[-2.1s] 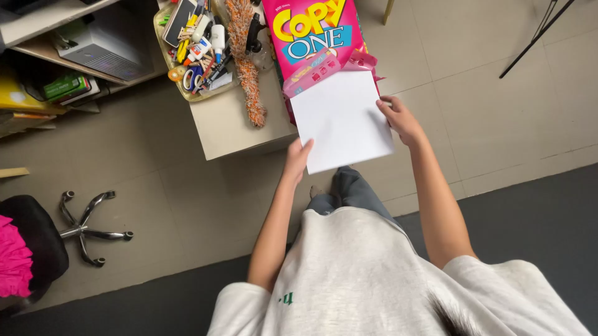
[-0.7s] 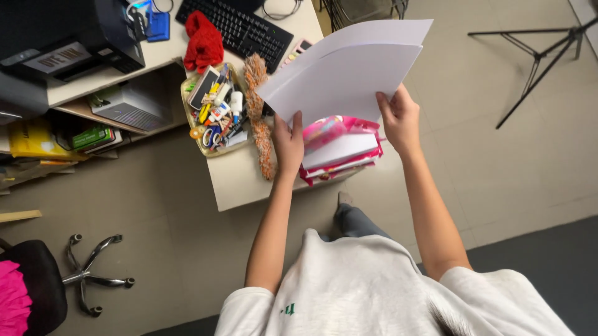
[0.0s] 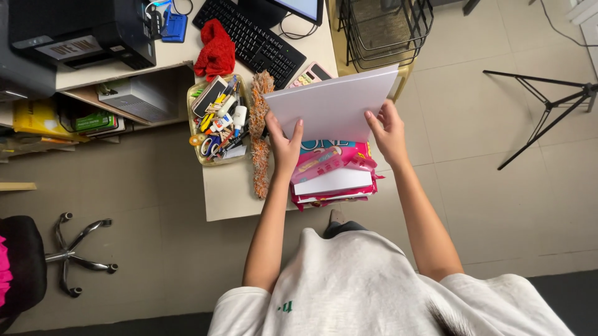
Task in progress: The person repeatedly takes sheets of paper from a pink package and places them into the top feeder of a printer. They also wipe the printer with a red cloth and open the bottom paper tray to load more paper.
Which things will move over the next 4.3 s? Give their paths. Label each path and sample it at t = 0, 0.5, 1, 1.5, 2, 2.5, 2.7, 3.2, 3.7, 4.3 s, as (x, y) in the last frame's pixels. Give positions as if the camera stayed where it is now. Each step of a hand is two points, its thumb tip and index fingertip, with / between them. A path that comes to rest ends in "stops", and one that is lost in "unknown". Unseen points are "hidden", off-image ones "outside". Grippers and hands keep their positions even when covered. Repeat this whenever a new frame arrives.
stack of white paper sheets: (334, 105) (334, 103) (332, 103) (228, 121) (78, 188) (16, 174) (7, 148) outside outside outside
left hand: (301, 121)/(278, 106) (295, 116)/(279, 103) (298, 128)/(293, 123) (215, 159)/(210, 154) (84, 214)/(83, 210) (29, 200)/(30, 198) (21, 174)/(24, 175) outside outside outside
right hand: (367, 112)/(375, 96) (370, 108)/(371, 100) (364, 118)/(369, 102) (278, 128)/(277, 121) (134, 173)/(142, 171) (72, 163)/(85, 163) (56, 143)/(66, 142) (6, 45)/(9, 38) outside outside

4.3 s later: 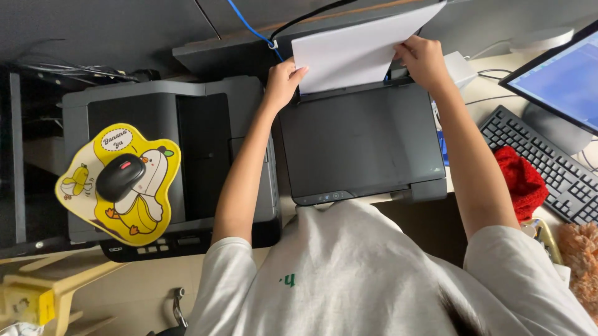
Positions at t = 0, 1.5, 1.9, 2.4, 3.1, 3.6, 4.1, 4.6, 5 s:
stack of white paper sheets: (348, 54) (346, 54) (345, 50) (342, 54) (338, 54) (337, 37) (337, 37) (337, 37) hidden
left hand: (306, 67)/(302, 68) (305, 61)/(301, 63) (306, 62)/(303, 62) (302, 66)/(296, 64) (301, 73)/(294, 73) (359, 133)/(358, 123) (500, 309)/(506, 302) outside outside
right hand: (397, 46)/(395, 42) (388, 37)/(388, 38) (387, 38)/(386, 38) (382, 64)/(386, 64) (382, 71)/(388, 58) (422, 140)/(432, 119) outside/(542, 326) outside outside

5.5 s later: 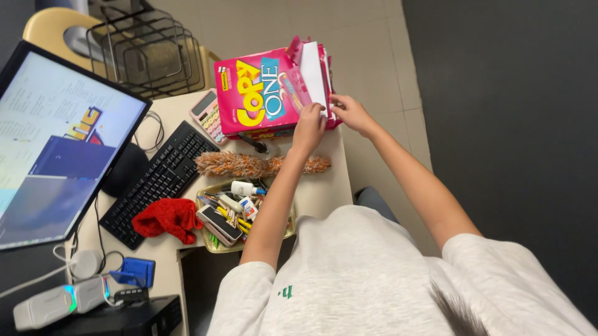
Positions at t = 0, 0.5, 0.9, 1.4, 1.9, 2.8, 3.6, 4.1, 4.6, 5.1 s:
stack of white paper sheets: hidden hidden (312, 62) (313, 61) (330, 75) (373, 68) (311, 28) (265, 44) (268, 70) (271, 136)
left hand: (324, 115)/(323, 108) (328, 103)/(317, 88) (326, 98)/(317, 88) (325, 97)/(321, 94) (340, 118)/(343, 123) (384, 102)/(381, 103) (317, 76)/(297, 70) (264, 98)/(252, 103) (270, 119)/(253, 127) (278, 186)/(273, 189)
right hand: (332, 109)/(328, 99) (325, 90)/(322, 82) (326, 81)/(318, 78) (319, 73)/(317, 72) (346, 76)/(347, 76) outside/(414, 24) (359, 8)/outside (306, 40)/(298, 27) (315, 65)/(305, 51) (314, 119)/(302, 108)

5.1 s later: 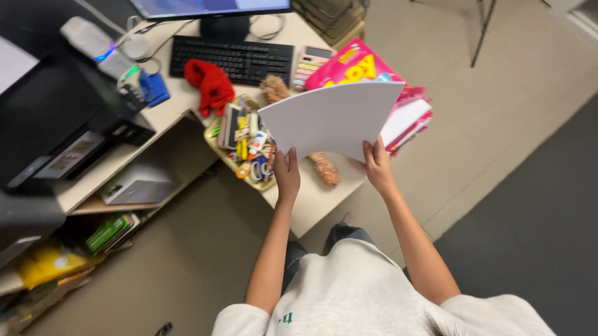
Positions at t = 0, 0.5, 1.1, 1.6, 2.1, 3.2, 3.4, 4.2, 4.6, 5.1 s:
stack of white paper sheets: (331, 118) (152, 168) (38, 141) outside outside outside outside outside outside outside
left hand: (294, 149)/(289, 148) (136, 213)/(136, 208) (44, 184)/(45, 182) outside outside outside outside outside outside outside
right hand: (367, 142)/(370, 127) (197, 178)/(197, 168) (83, 139)/(80, 131) (2, 59)/(9, 56) outside (13, 59)/(2, 51) outside outside outside outside

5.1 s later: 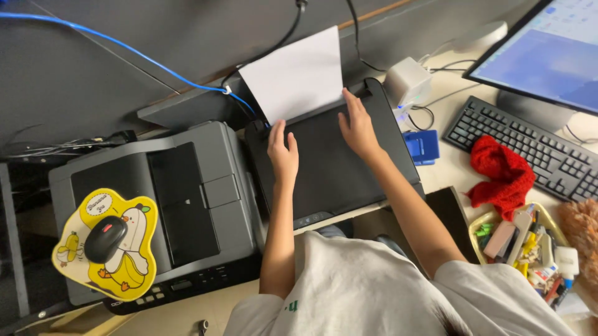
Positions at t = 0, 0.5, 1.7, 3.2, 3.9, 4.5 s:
left hand: (289, 133)/(283, 121) (436, 227)/(444, 211) outside outside outside outside
right hand: (341, 114)/(346, 89) (450, 230)/(468, 210) outside outside outside outside

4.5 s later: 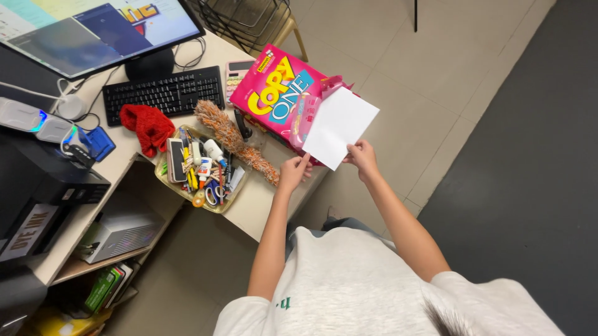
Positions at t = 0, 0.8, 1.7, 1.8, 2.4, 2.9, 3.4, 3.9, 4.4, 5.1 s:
stack of white paper sheets: (339, 127) (360, 137) (308, 82) (302, 87) (290, 96) (181, 177) (61, 250) outside outside outside
left hand: (308, 155)/(311, 165) (338, 165)/(342, 160) (267, 107)/(255, 98) (271, 116)/(259, 108) (260, 131)/(252, 122) (165, 219)/(162, 211) (59, 291)/(65, 287) outside outside outside
right hand: (349, 144)/(349, 144) (460, 146)/(416, 143) (336, 102)/(334, 103) (330, 108)/(333, 111) (323, 122)/(325, 124) (223, 187)/(221, 177) (102, 247)/(99, 241) outside outside outside

